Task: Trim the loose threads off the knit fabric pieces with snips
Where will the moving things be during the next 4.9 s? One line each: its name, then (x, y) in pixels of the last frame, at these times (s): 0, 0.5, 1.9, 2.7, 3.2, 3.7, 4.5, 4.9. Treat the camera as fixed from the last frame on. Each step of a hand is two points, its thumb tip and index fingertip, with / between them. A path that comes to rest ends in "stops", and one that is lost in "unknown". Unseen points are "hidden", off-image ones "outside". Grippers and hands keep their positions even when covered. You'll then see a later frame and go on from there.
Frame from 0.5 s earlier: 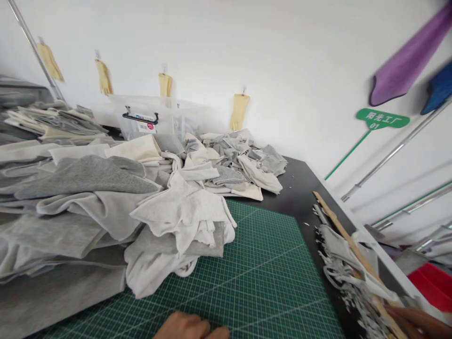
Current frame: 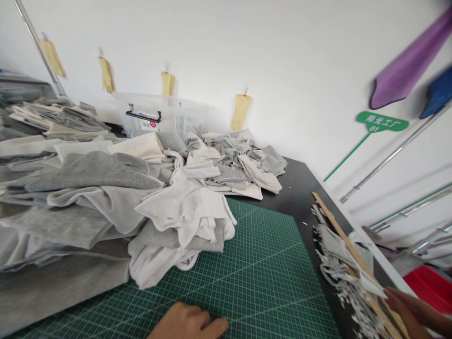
off-white knit fabric piece: (260, 174) (260, 174) (260, 174) (252, 170) (266, 163) (270, 127) (172, 208) (172, 208)

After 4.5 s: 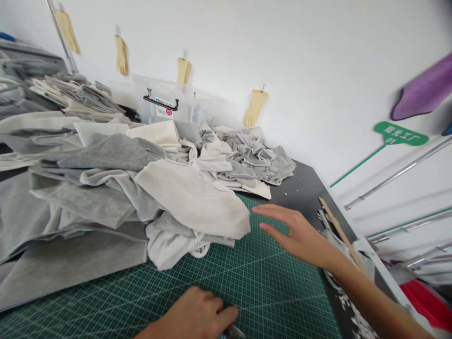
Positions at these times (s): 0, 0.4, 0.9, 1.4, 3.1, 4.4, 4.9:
left hand: (226, 333)/(231, 316) (214, 338)/(231, 320) (214, 338)/(232, 319) (222, 337)/(231, 317) (218, 331)/(229, 322) (227, 328)/(227, 320) (223, 334)/(231, 321)
right hand: (262, 224)/(251, 212) (238, 230)/(231, 224) (246, 222)/(239, 221) (231, 213)/(231, 204) unknown

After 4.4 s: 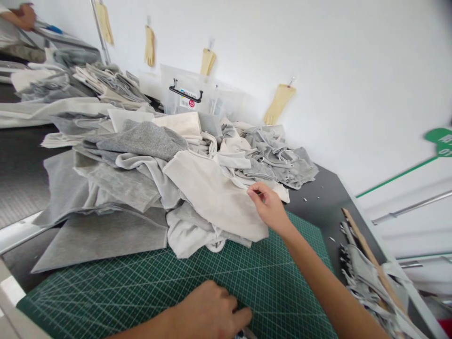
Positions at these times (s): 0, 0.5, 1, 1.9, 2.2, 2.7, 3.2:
left hand: (239, 328)/(239, 320) (235, 333)/(244, 322) (229, 330)/(243, 323) (239, 327)/(240, 320) stops

